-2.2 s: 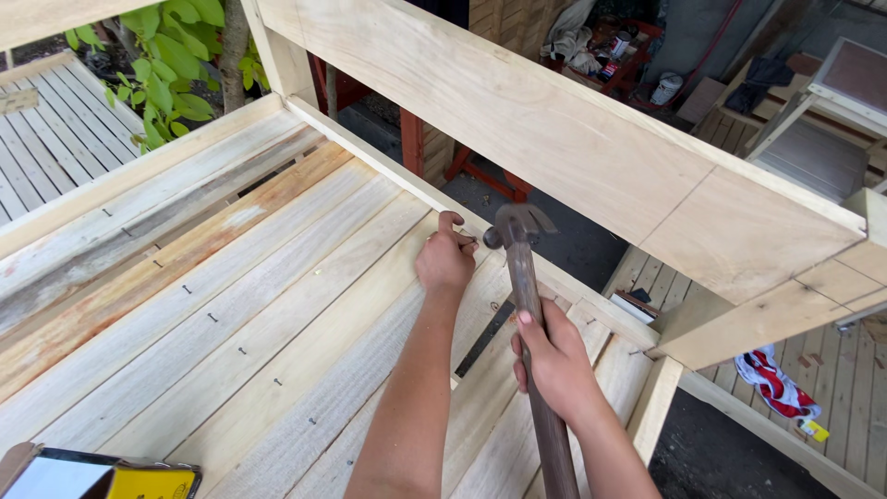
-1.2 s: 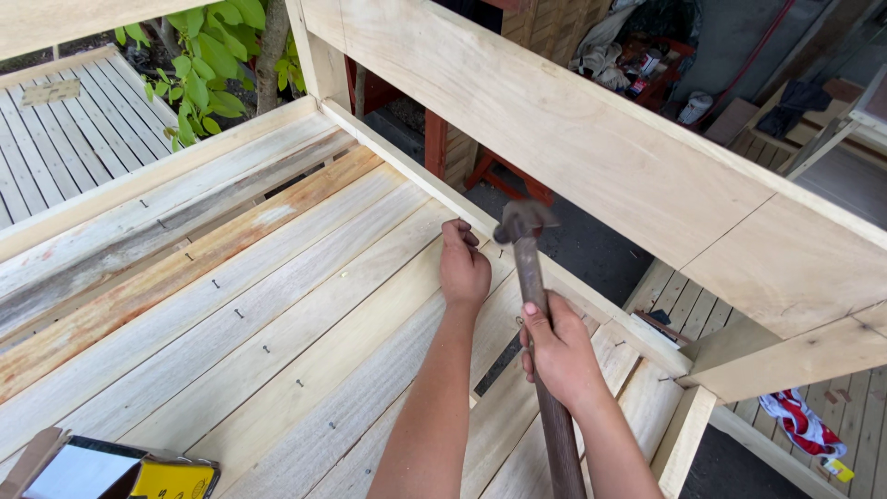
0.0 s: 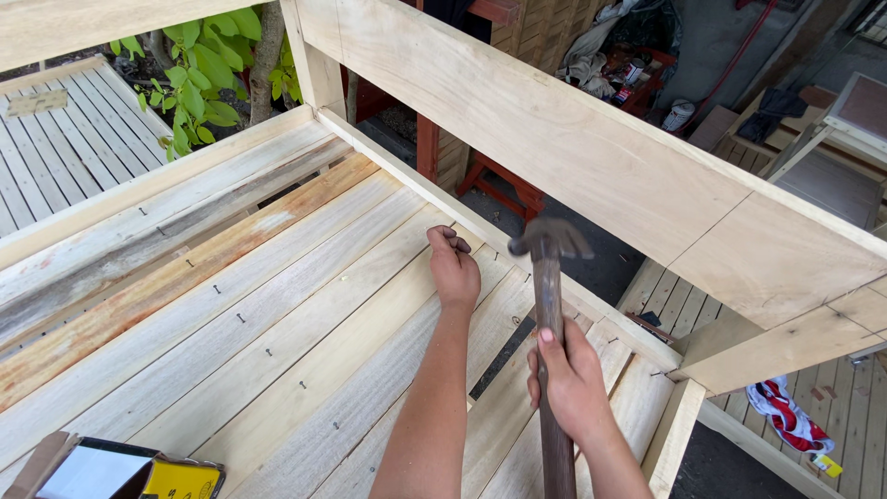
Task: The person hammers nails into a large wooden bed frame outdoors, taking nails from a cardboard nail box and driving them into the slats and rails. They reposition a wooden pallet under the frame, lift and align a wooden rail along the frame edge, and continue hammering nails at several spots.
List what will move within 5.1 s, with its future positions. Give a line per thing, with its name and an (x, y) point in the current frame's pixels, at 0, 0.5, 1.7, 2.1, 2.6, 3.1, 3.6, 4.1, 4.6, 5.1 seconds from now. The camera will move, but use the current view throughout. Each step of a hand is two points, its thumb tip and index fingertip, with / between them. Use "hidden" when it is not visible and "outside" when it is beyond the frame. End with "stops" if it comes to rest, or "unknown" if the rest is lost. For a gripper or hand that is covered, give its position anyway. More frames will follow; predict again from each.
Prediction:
claw hammer with dark wooden handle: (552, 347) (543, 366) (458, 381) (450, 390) (450, 390) (450, 390) hidden hidden hidden hidden
left hand: (454, 256)/(452, 236) (456, 255)/(453, 233) (284, 498)/(309, 467) outside outside outside outside outside outside outside
right hand: (543, 328)/(534, 329) (538, 354)/(531, 367) (434, 372)/(451, 324) outside outside outside outside outside outside outside

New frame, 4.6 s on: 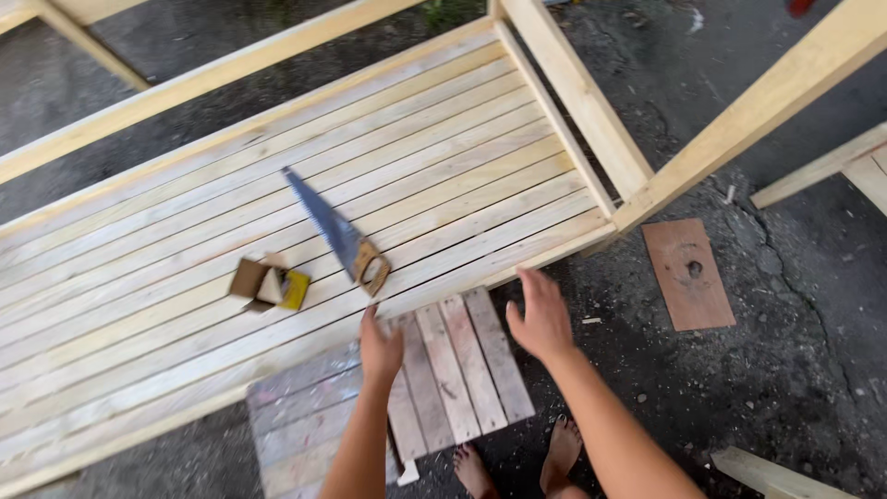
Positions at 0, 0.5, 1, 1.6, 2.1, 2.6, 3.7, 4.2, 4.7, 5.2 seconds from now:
square brownish slatted wooden pallet stool: (455, 371) (446, 385) (527, 419) (840, 380) (878, 223) (816, 112) (625, 50) stops
left hand: (400, 320)/(370, 294) (397, 393)/(378, 391) (467, 402)/(456, 405) (740, 324)/(681, 295) (775, 206)/(717, 203) (719, 142)/(676, 153) (614, 144)/(571, 117) (611, 138)/(580, 126) outside/(587, 8) outside
right hand: (511, 303)/(522, 267) (488, 359)/(501, 347) (593, 404)/(595, 408) outside/(872, 419) outside/(876, 273) (818, 137)/(802, 157) (645, 128)/(644, 93) (661, 126)/(644, 100) outside outside

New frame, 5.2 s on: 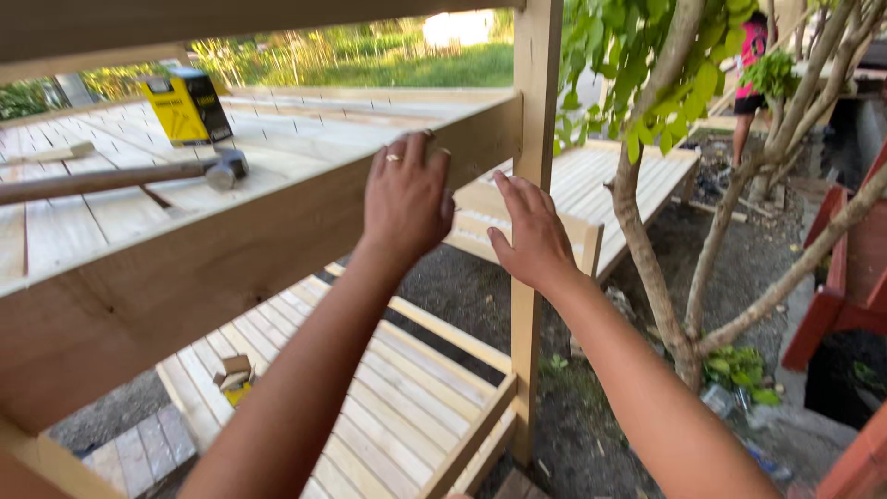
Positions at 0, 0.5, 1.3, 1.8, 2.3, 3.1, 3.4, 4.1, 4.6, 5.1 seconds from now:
yellow and black cardboard nail box: (187, 107) (187, 107) (187, 107) (187, 107) (187, 107) (187, 107) (187, 107) (187, 107) (194, 160) (168, 146)
right hand: (492, 232)/(498, 171) (463, 129)/(469, 57) outside outside outside/(411, 9) (417, 37)/(414, 65) (425, 55)/(424, 76) (284, 51)/(294, 56) (205, 179)/(179, 164) (169, 143)/(157, 138)

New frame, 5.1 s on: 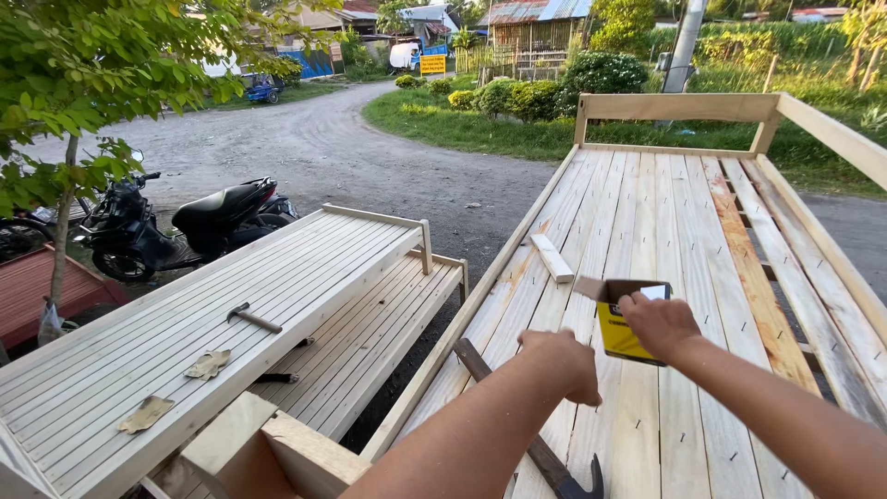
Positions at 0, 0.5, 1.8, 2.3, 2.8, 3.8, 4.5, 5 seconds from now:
yellow and black cardboard nail box: (632, 322) (673, 346) outside outside (667, 484) outside outside outside
left hand: (590, 400)/(578, 359) (677, 321)/(671, 272) outside outside outside outside/(737, 484) (721, 494)/(733, 477) (648, 444)/(651, 442)
right hand: (637, 318)/(630, 308) (717, 324)/(716, 315) outside outside outside/(736, 478) outside outside outside

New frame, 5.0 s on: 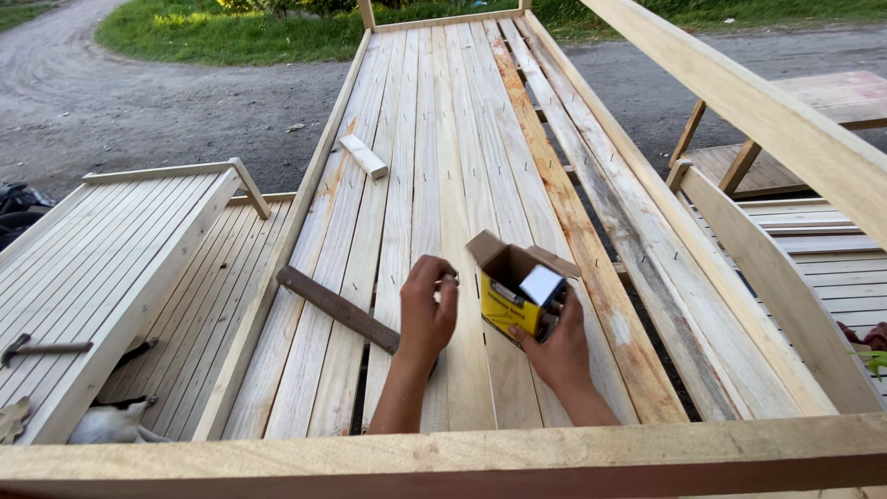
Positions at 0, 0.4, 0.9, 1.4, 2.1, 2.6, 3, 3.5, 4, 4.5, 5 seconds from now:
claw hammer with dark wooden handle: (358, 319) (353, 315) (361, 327) (451, 353) (599, 463) outside outside outside outside outside outside
left hand: (451, 276)/(454, 274) (405, 329)/(404, 329) (431, 304)/(430, 303) (435, 290)/(439, 292) (462, 448)/(463, 433) (461, 469)/(456, 431) (456, 477)/(449, 444) (466, 471)/(456, 428) (466, 465)/(459, 424) (478, 465)/(469, 427) (458, 439)/(459, 394)
right hand: (511, 330)/(564, 284) (547, 310)/(597, 284) (503, 356)/(494, 342) (488, 318)/(457, 311) (554, 399)/(563, 430) (602, 473)/outside outside outside (548, 494)/outside (549, 492)/outside (554, 486)/outside

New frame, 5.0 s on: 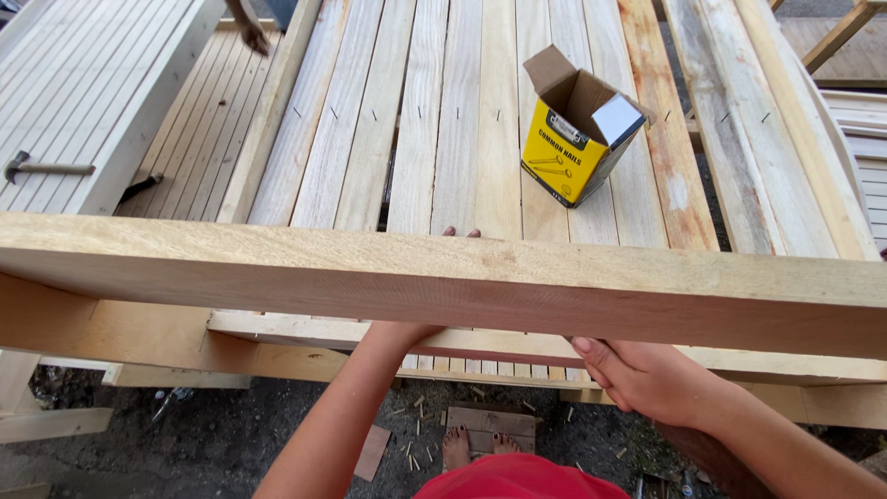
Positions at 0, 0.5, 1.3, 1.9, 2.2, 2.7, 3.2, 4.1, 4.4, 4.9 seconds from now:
claw hammer with dark wooden handle: (610, 363) (592, 358) (597, 355) (592, 352) (623, 352) (604, 345) (607, 350) (602, 348) (588, 360) (594, 351)
left hand: (479, 289)/(483, 249) (462, 296)/(459, 297) (471, 320)/(470, 308) (505, 310)/(498, 290) (502, 309)/(497, 295) (465, 305)/(471, 297) (479, 304)/(479, 298) (468, 297)/(470, 294) (468, 296)/(469, 293) (470, 293)/(477, 290)
right hand: (578, 337)/(589, 353) (580, 369)/(598, 379) (582, 372)/(586, 322) (584, 360)/(587, 350) (599, 323)/(608, 357) (584, 332)/(606, 362) (592, 330)/(604, 359) (587, 352)/(605, 377) (578, 375)/(572, 356) (583, 367)/(577, 322)

